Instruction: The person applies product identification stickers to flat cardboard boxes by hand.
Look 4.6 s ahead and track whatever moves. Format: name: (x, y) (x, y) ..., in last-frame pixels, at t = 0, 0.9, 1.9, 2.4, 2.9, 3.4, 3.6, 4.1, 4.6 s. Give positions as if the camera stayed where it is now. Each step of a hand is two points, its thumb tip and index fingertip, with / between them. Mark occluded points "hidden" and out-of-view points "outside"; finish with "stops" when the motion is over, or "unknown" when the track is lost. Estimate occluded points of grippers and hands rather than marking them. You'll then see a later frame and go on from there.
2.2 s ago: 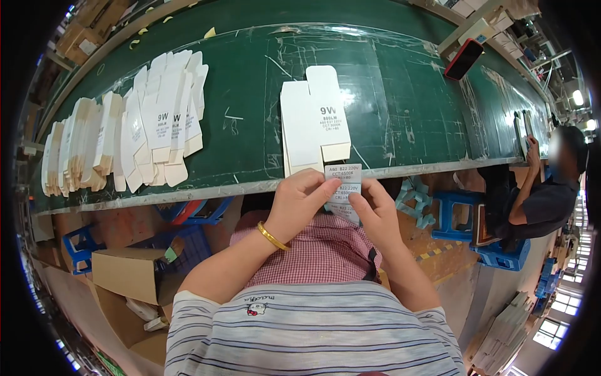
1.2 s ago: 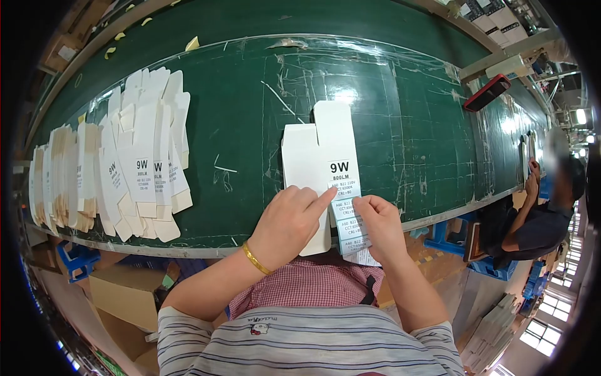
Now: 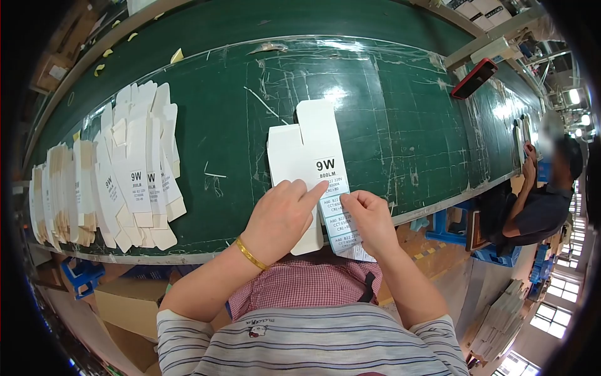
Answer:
strip of printed stickers on blue backing: (339, 222) (358, 273) (359, 292) (353, 270) (344, 227) (340, 218) stops
flat white 9W box: (307, 169) (307, 157) (122, 181) stops
left hand: (305, 210)/(325, 185) (322, 216)/(324, 213) (343, 290)/(346, 277) (341, 272)/(339, 270) (300, 222)/(311, 204) (302, 216)/(322, 190) (302, 215)/(321, 187) unknown
right hand: (344, 198)/(340, 208) (362, 272)/(359, 273) (362, 286)/(361, 279) (360, 265)/(358, 265) (349, 208)/(343, 216) (345, 197)/(339, 206) stops

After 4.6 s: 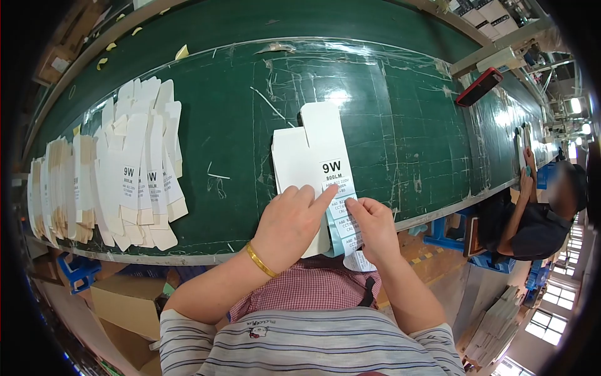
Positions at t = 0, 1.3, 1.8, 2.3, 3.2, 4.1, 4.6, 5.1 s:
strip of printed stickers on blue backing: (344, 222) (355, 289) (360, 302) (367, 318) (369, 302) (348, 275) (347, 250) (349, 223)
flat white 9W box: (314, 172) (264, 131) (124, 178) stops
left hand: (311, 215)/(334, 188) (261, 248)/(278, 234) (341, 311)/(345, 291) (355, 313)/(357, 300) (360, 292)/(361, 284) (337, 270)/(334, 265) (334, 234)/(335, 220) (315, 211)/(320, 194)
right hand: (350, 202)/(343, 210) (362, 288)/(358, 287) (363, 300)/(361, 292) (372, 306)/(372, 302) (373, 294)/(376, 279) (355, 269)/(352, 261) (357, 231)/(352, 234) (357, 204)/(352, 213)

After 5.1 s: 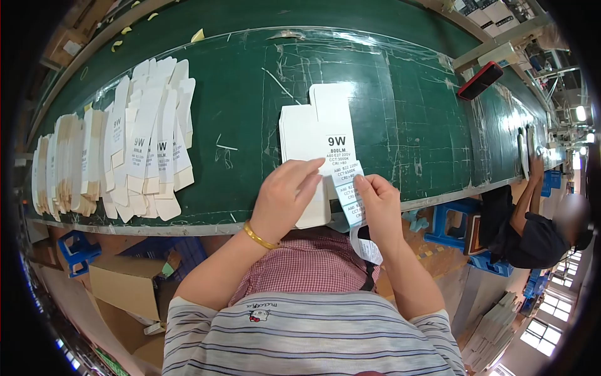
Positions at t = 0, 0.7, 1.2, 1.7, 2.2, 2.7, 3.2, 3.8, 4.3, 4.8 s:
strip of printed stickers on blue backing: (350, 197) (345, 193) (343, 190) (343, 193) (344, 195) (369, 241) (374, 250) (369, 264) (367, 276) (365, 267)
flat white 9W box: (319, 149) (319, 149) (319, 149) (319, 149) (319, 149) (319, 149) (317, 144) (133, 153) stops
left hand: (317, 180)/(323, 163) (313, 184)/(324, 170) (310, 183)/(327, 162) (313, 181)/(330, 161) (317, 178)/(339, 159) (330, 188)/(346, 171) (315, 188)/(319, 182) (344, 270)/(349, 247) (361, 273)/(362, 257) (353, 258)/(352, 253)
right hand: (358, 178)/(353, 188) (355, 171)/(348, 182) (353, 171)/(346, 179) (353, 170)/(345, 181) (352, 176)/(346, 186) (379, 230)/(373, 234) (381, 237)/(376, 236) (379, 262)/(382, 261) (380, 265)/(380, 262) (369, 265)/(371, 255)

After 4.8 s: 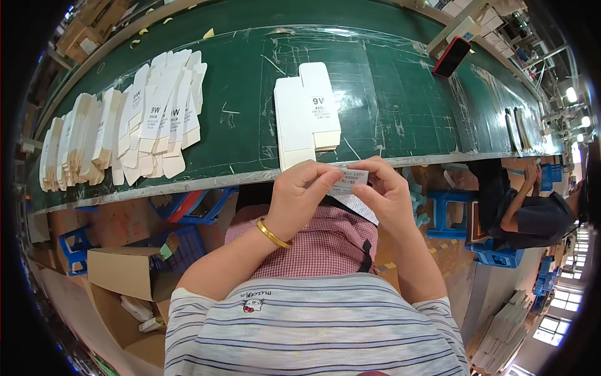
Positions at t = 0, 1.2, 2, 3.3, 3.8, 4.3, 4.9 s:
strip of printed stickers on blue backing: (349, 186) (346, 191) (345, 194) (339, 187) (332, 159) (332, 141) (329, 134)
left hand: (336, 175)/(336, 175) (334, 181)/(333, 177) (335, 185)/(337, 176) (326, 177)/(328, 171) (313, 149)/(313, 137) (295, 125)/(304, 112) (294, 126)/(310, 108)
right hand: (352, 181)/(353, 173) (355, 181)/(352, 172) (350, 183)/(349, 174) (345, 177)/(346, 176) (338, 151)/(338, 154) (336, 119)/(334, 129) (335, 119)/(334, 129)

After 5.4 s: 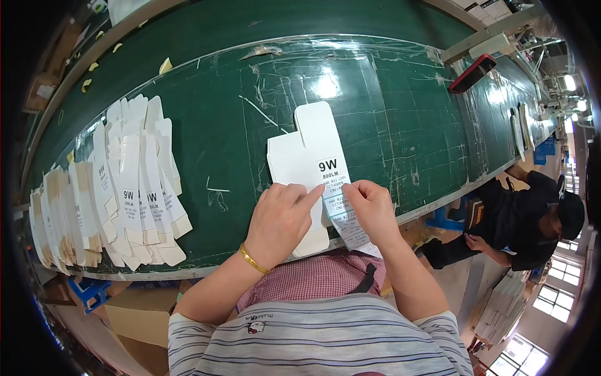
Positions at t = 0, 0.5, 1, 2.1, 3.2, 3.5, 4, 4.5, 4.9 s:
strip of printed stickers on blue backing: (343, 214) (343, 216) (344, 217) (344, 227) (347, 270) (351, 268) (373, 300) (373, 317) (375, 320)
flat white 9W box: (309, 173) (309, 173) (309, 173) (309, 173) (302, 165) (125, 207) stops
left hand: (303, 210)/(321, 188) (304, 207)/(328, 186) (308, 204)/(331, 185) (316, 205)/(336, 191) (299, 240)/(309, 232) (168, 276)/(164, 266) (361, 308)/(360, 300) (354, 317)/(370, 309) (359, 316)/(368, 307)
right hand: (346, 186)/(345, 195) (346, 186)/(345, 195) (346, 186)/(347, 197) (363, 245)/(357, 242) (362, 274)/(361, 272) (367, 273)/(364, 269) (391, 289)/(396, 279) (378, 313)/(380, 303) (381, 318)/(381, 314)

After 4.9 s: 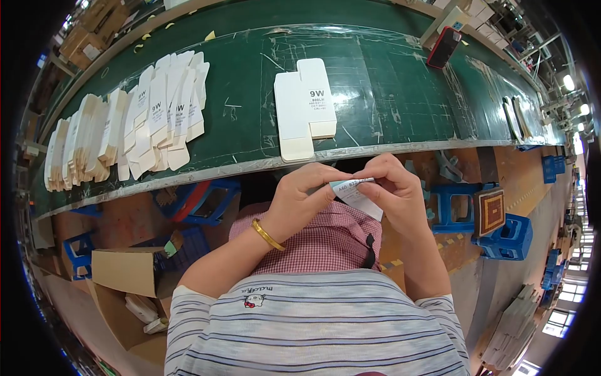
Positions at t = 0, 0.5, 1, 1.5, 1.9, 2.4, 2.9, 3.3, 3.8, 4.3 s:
strip of printed stickers on blue backing: (354, 195) (347, 198) (294, 220) (254, 250) (300, 213) (321, 196) (309, 193) (312, 194) (323, 187) (321, 176)
left hand: (337, 189)/(345, 178) (328, 190)/(334, 177) (266, 216)/(263, 201) (228, 225)/(222, 212) (278, 206)/(278, 191) (312, 192)/(313, 183) (305, 188)/(308, 190) (302, 191)/(303, 178) (313, 193)/(312, 180) (311, 170)/(310, 151)
right hand: (360, 189)/(357, 177) (352, 185)/(351, 175) (254, 193)/(257, 191) (193, 279)/(192, 277) (294, 196)/(297, 183) (329, 182)/(333, 171) (319, 177)/(320, 167) (322, 188)/(319, 169) (328, 187)/(331, 183) (327, 170)/(328, 169)

